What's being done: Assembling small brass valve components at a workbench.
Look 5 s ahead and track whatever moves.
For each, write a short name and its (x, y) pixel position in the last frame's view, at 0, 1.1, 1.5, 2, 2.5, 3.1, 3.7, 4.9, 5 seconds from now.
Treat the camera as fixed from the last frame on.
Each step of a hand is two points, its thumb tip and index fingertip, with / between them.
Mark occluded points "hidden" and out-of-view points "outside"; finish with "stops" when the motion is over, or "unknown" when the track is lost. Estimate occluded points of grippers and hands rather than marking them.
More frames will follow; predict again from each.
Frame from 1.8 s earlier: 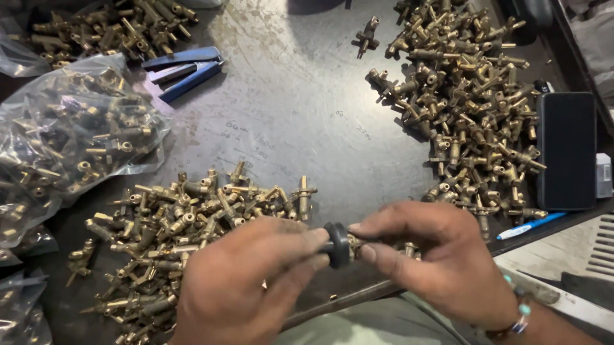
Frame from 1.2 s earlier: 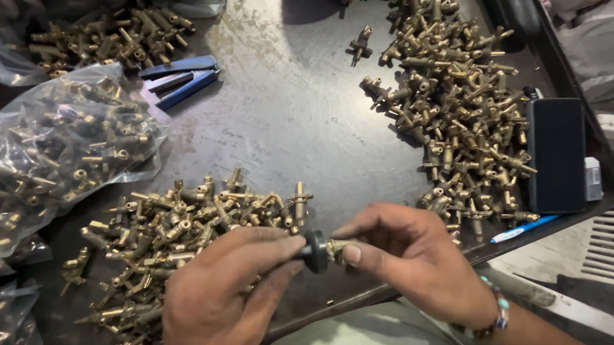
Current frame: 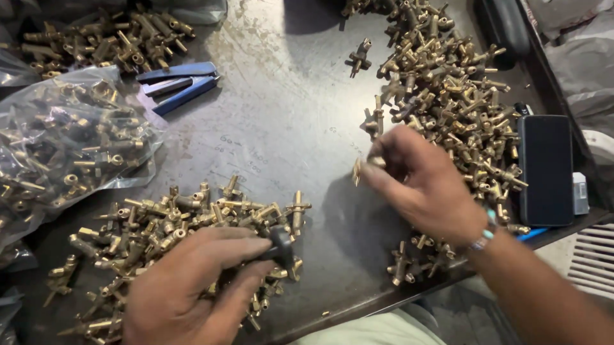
black round knob: (280, 246) (325, 263) (302, 269) (253, 269) (224, 260) (314, 225) (308, 244) (208, 269) (199, 265)
brass valve: (366, 168) (350, 256) (323, 271) (276, 266) hidden hidden hidden hidden hidden
brass valve: (374, 120) (374, 120) (374, 120) (374, 120) (368, 122) (348, 216) (335, 247) hidden hidden
left hand: (268, 271)/(263, 245) (309, 285)/(308, 259) (280, 276)/(288, 260) (231, 293)/(233, 270) (210, 283)/(202, 256) (295, 246)/(292, 222) (293, 267)/(292, 240) (193, 294)/(187, 266) (184, 290)/(178, 263)
right hand: (368, 176)/(381, 160) (351, 265)/(346, 250) (340, 275)/(334, 269) (294, 258)/(288, 259) (366, 135)/(385, 126) (363, 215)/(359, 201) (346, 257)/(344, 238) (387, 173)/(370, 153) (402, 166)/(379, 148)

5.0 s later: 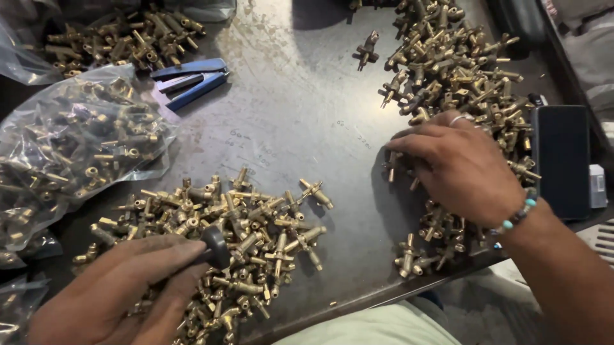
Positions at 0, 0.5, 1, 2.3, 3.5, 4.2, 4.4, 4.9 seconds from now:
black round knob: (214, 247) (300, 236) (329, 229) (334, 230) (326, 250) (223, 238) (241, 235) (269, 234)
brass valve: (393, 163) (364, 205) (356, 218) (362, 229) (353, 249) hidden hidden hidden
brass valve: (367, 51) (367, 51) (367, 51) (367, 51) (367, 51) (371, 46) (371, 46) (342, 148)
left hand: (200, 271)/(194, 244) (285, 259)/(283, 232) (311, 247)/(311, 225) (317, 244)/(318, 221) (307, 270)/(310, 243) (207, 261)/(198, 234) (230, 259)/(224, 235) (257, 252)/(249, 227)
right hand: (416, 158)/(393, 139) (389, 202)/(375, 194) (376, 214)/(363, 212) (367, 239)/(357, 228) (358, 260)/(351, 239) (370, 71)/(352, 49) (397, 48)/(370, 32) (354, 145)/(352, 142)

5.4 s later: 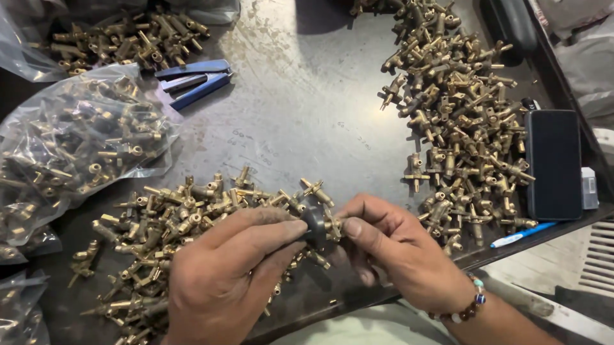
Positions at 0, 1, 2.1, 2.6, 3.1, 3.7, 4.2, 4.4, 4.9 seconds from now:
black round knob: (315, 228) (321, 257) (309, 312) (283, 306) (168, 279) (242, 290) (319, 305) stops
brass valve: (334, 228) (339, 255) (330, 311) (312, 312) hidden hidden hidden hidden hidden
brass valve: (415, 172) (415, 172) (415, 172) (415, 172) (410, 179) (356, 253) (341, 283) (337, 285) (336, 285)
left hand: (297, 243)/(293, 224) (295, 274)/(300, 257) (285, 330)/(290, 319) (264, 343)/(264, 320) (159, 298)/(145, 277) (232, 317)/(216, 295) (296, 323)/(291, 305) (298, 321)/(302, 303) (296, 317)/(295, 298)
right hand: (352, 222)/(337, 233) (349, 249)/(340, 264) (343, 287)/(333, 297) (326, 305)/(311, 292) (422, 180)/(406, 167) (370, 263)/(358, 244) (353, 271)/(334, 289) (345, 278)/(330, 279) (345, 269)/(339, 290)

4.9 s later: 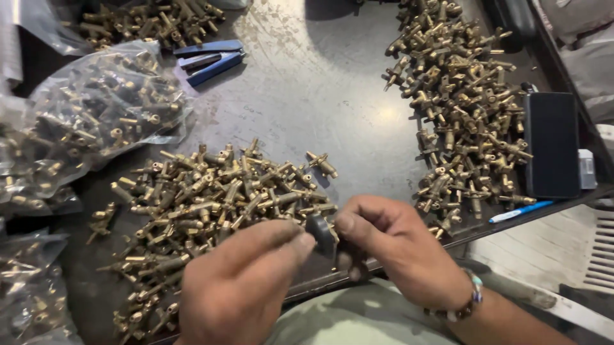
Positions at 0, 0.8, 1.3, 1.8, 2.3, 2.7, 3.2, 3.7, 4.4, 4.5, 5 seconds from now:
black round knob: (319, 236) (180, 217) (268, 218) (334, 210) (327, 226) (333, 215) (316, 209) (218, 202) (251, 209) (275, 212) (327, 205)
brass valve: (337, 233) (329, 247) (325, 256) stops
brass valve: (427, 148) (408, 147) (399, 146) (359, 207) (347, 225) (354, 211) (347, 198) hidden hidden hidden hidden
brass valve: hidden hidden hidden hidden hidden hidden hidden hidden (378, 138) (371, 163) (347, 199)
left hand: (300, 251)/(299, 230) (164, 231)/(150, 220) (261, 235)/(247, 216) (320, 228)/(316, 207) (307, 233)/(308, 219) (314, 228)/(312, 208) (304, 236)/(293, 219) (211, 222)/(195, 208) (242, 229)/(230, 212) (261, 230)/(250, 212) (312, 222)/(311, 206)
right hand: (346, 220)/(340, 242) (347, 173)/(356, 133) (393, 144)/(401, 143) (378, 196)/(368, 203) (355, 240)/(358, 219) (360, 212)/(353, 206) (378, 189)/(345, 187) (387, 133)/(388, 102) (376, 146)/(382, 128) (377, 151)/(376, 141) (357, 175)/(360, 187)

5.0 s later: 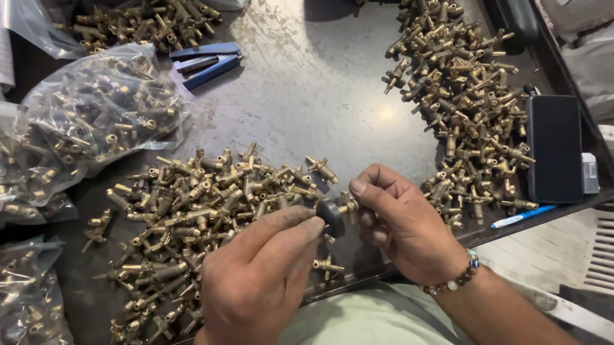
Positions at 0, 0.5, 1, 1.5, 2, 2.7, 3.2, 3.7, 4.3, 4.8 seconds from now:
black round knob: (329, 218) (328, 221) (311, 225) (301, 235) (317, 239) (233, 209) (283, 216) (347, 215) (351, 230) (332, 231)
brass valve: (349, 207) (348, 218) (332, 225) (328, 241) (340, 232) hidden hidden hidden hidden hidden
brass valve: hidden hidden hidden hidden hidden hidden (414, 131) (369, 210) (372, 229) (355, 231)
left hand: (314, 235)/(313, 220) (312, 238)/(316, 219) (297, 241)/(293, 217) (282, 238)/(288, 224) (298, 258)/(299, 243) (218, 234)/(211, 214) (273, 229)/(261, 211) (331, 233)/(324, 211) (332, 248)/(331, 228) (314, 251)/(315, 226)
right hand: (360, 183)/(362, 195) (353, 195)/(361, 220) (350, 230)/(338, 227) (333, 259)/(333, 235) (345, 233)/(336, 243) (438, 126)/(455, 96) (408, 140)/(422, 131) (389, 204)/(374, 204) (379, 237)/(371, 222) (362, 238)/(356, 225)

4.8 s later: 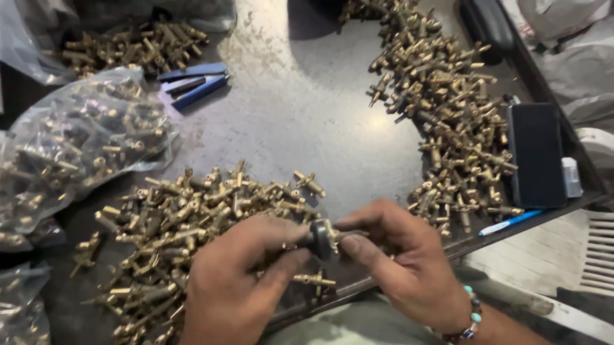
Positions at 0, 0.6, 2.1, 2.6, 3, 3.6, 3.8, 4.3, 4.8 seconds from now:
black round knob: (319, 240) (207, 240) (243, 233) (313, 220) (320, 227) (321, 257) (314, 265) (315, 258) (192, 237)
brass valve: hidden hidden (361, 148) (349, 212) (346, 221) (345, 253) (330, 266) (333, 257) hidden
left hand: (302, 260)/(303, 235) (190, 256)/(188, 236) (234, 255)/(227, 231) (302, 241)/(299, 217) (305, 247)/(302, 224) (308, 275)/(305, 252) (293, 267)/(301, 258) (293, 275)/(298, 257) (183, 259)/(179, 235)
right hand: (350, 245)/(344, 232) (417, 161)/(432, 123) (370, 165)/(370, 150) (375, 202)/(360, 198) (368, 216)/(354, 212) (352, 263)/(344, 248) (347, 269)/(348, 255) (343, 257)/(336, 253) (360, 208)/(336, 187)

